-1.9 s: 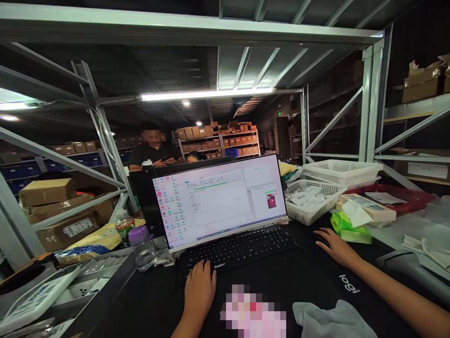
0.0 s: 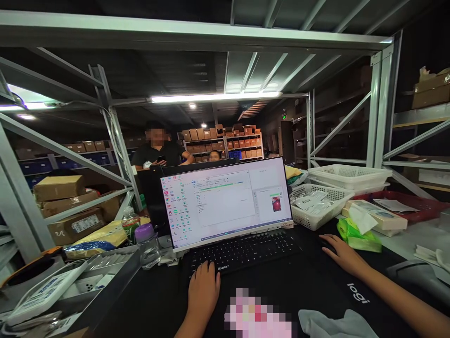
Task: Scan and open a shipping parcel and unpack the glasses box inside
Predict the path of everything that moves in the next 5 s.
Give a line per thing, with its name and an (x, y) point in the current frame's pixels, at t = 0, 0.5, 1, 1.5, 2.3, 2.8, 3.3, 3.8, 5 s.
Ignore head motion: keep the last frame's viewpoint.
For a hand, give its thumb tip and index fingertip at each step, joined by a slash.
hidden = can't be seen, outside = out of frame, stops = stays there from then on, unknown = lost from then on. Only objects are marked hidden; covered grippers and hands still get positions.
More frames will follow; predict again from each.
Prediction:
left hand: (212, 272)/(212, 263) (212, 272)/(213, 263) (213, 273)/(213, 264) (215, 274)/(213, 265) (216, 274)/(214, 266) (216, 273)/(213, 266) (215, 273)/(213, 265) (215, 274)/(213, 264) (222, 282)/(217, 265)

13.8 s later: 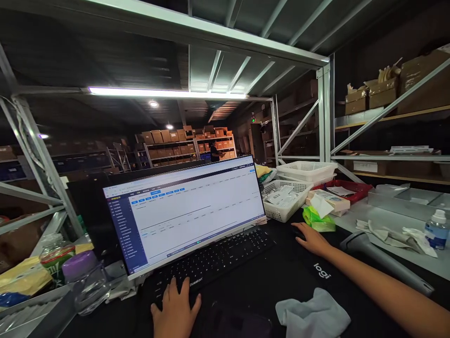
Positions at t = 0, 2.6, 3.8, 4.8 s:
right hand: (298, 238)/(290, 225) (297, 238)/(291, 229) (296, 239)/(291, 232) (296, 244)/(290, 234)

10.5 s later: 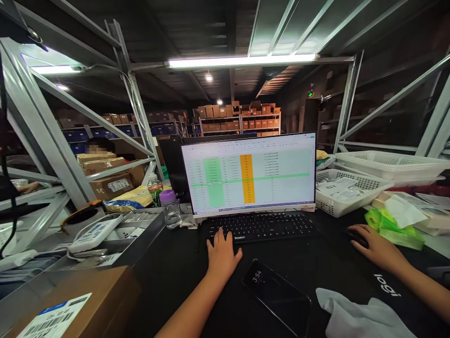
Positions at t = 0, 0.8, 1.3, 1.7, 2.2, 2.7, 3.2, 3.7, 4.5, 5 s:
right hand: (352, 239)/(347, 229) (348, 237)/(343, 227) (349, 238)/(345, 227) (350, 237)/(346, 224) (349, 237)/(345, 225) (349, 237)/(345, 225) (350, 237)/(345, 225) (350, 238)/(345, 225) (301, 240)/(295, 225) (266, 229)/(264, 217)

